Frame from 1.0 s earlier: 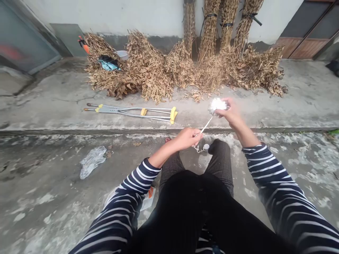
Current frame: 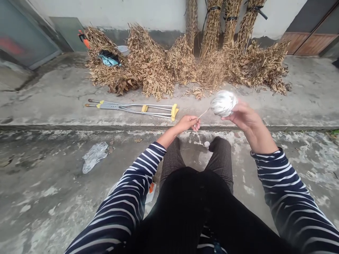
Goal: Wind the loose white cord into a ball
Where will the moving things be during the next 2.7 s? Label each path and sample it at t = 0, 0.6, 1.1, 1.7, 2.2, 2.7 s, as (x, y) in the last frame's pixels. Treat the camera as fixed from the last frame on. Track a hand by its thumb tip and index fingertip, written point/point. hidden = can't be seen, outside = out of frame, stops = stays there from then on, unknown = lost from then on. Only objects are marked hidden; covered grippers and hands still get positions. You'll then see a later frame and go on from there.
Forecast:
ball of white cord: (224, 103) (266, 57) (314, 26) (206, 114) (203, 129) (218, 115)
left hand: (204, 119)/(199, 124) (157, 94)/(157, 99) (153, 46)/(161, 43) (205, 116)/(204, 113) (198, 108)/(199, 111) (189, 121)/(186, 126)
right hand: (227, 110)/(221, 97) (266, 63)/(264, 46) unknown

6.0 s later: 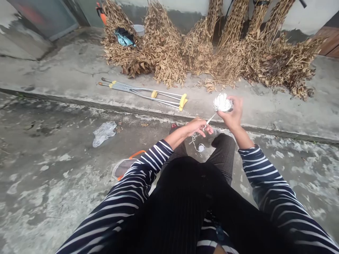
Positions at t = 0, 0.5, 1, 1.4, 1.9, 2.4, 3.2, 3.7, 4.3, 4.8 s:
ball of white cord: (222, 104) (213, 113) (212, 127) (215, 126) (218, 127) (218, 131) (215, 132) (214, 132) (213, 130) (217, 117)
left hand: (210, 124)/(207, 129) (208, 120)/(206, 127) (205, 125)/(204, 129) (203, 131)/(201, 131) (198, 112)/(201, 111) (208, 127)/(206, 129) (201, 136)/(205, 134) (207, 125)/(205, 127) (206, 122)/(201, 126) (211, 121)/(209, 123)
right hand: (217, 112)/(224, 100) (214, 121)/(212, 108) (209, 133)/(207, 122) (214, 132)/(212, 122) (217, 132)/(213, 125) (216, 134)/(212, 128) (215, 135)/(209, 127) (215, 136)/(208, 127) (216, 134)/(209, 124) (221, 119)/(216, 110)

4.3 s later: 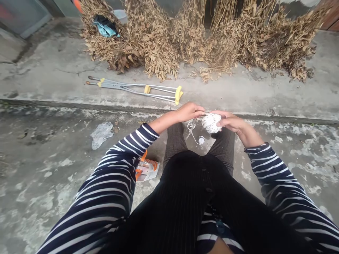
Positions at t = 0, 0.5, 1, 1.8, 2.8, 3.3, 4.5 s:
ball of white cord: (211, 123) (215, 109) (217, 91) (215, 82) (224, 82) (214, 100) (211, 119)
left hand: (204, 115)/(199, 120) (210, 113)/(207, 116) (218, 105)/(215, 108) (216, 96)/(213, 92) (210, 115)/(203, 122) (203, 109)/(196, 117) (201, 104)/(199, 108)
right hand: (215, 126)/(207, 116) (219, 111)/(213, 102) (220, 92)/(216, 85) (218, 77)/(214, 75) (215, 86)/(226, 78) (209, 107)/(213, 95) (215, 114)/(209, 109)

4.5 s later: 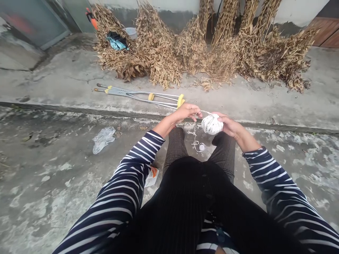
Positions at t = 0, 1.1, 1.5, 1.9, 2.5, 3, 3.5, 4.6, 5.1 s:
ball of white cord: (212, 125) (214, 126) (215, 121) (217, 116) (225, 97) (227, 92) (225, 91) (224, 91) (228, 91)
left hand: (202, 111)/(200, 115) (206, 118)/(203, 121) (207, 119)/(203, 121) (208, 127)/(206, 128) (209, 121)/(205, 125) (211, 130)/(210, 130) (219, 100)/(217, 105) (213, 102)/(212, 105) (219, 99)/(216, 104)
right hand: (215, 120)/(210, 116) (215, 122)/(212, 118) (214, 120)/(213, 114) (215, 118)/(215, 108) (220, 103)/(228, 88) (228, 95)/(229, 83) (230, 88)/(221, 82) (234, 88)/(225, 86) (239, 87)/(230, 86)

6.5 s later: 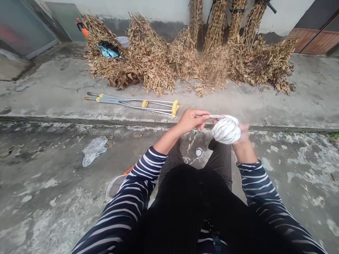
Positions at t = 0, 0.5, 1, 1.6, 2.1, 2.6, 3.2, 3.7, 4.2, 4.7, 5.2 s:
ball of white cord: (226, 130) (216, 131) (214, 130) (217, 130) (215, 130) (215, 131) (213, 134) (211, 136) (207, 138) (208, 137) (211, 137)
left hand: (212, 117)/(211, 120) (204, 115)/(204, 117) (202, 115)/(196, 118) (201, 125)/(199, 126) (200, 123)/(200, 127) (199, 127)/(201, 132) (196, 127)/(200, 130) (197, 131)/(201, 134) (199, 127)/(201, 128) (200, 131)/(201, 132) (204, 135)/(203, 135)
right hand: (235, 124)/(222, 117) (222, 130)/(213, 120) (214, 134)/(212, 121) (216, 135)/(212, 121) (215, 135)/(211, 121) (214, 136)/(210, 123) (214, 140)/(209, 125) (217, 142)/(208, 126) (211, 147)/(201, 127) (209, 147)/(205, 130) (213, 150)/(211, 130)

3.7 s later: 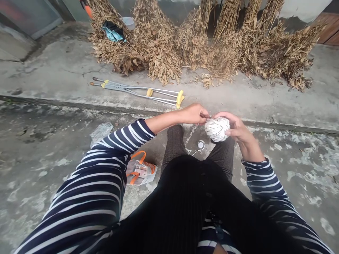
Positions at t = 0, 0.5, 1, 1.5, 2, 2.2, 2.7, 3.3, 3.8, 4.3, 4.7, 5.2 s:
ball of white cord: (217, 129) (213, 130) (213, 129) (217, 130) (227, 115) (229, 110) (234, 101) (231, 98) (231, 98) (226, 95) (224, 88) (242, 40)
left hand: (202, 123)/(206, 126) (204, 118)/(206, 119) (205, 123)/(206, 124) (209, 128)/(208, 127) (217, 132)/(215, 129) (219, 133)/(219, 131) (223, 123)/(219, 122) (221, 116)/(216, 117) (218, 115)/(214, 116) (213, 113)/(213, 113) (209, 101)/(209, 104) (234, 81)/(230, 82)
right hand: (223, 134)/(214, 118) (216, 139)/(207, 118) (214, 139)/(211, 122) (218, 142)/(218, 122) (231, 124)/(227, 106) (236, 115)/(229, 103) (241, 101)/(237, 91) (235, 99)/(235, 94) (235, 97)/(234, 96) (223, 98)/(232, 89) (220, 95)/(232, 80) (239, 38)/(255, 27)

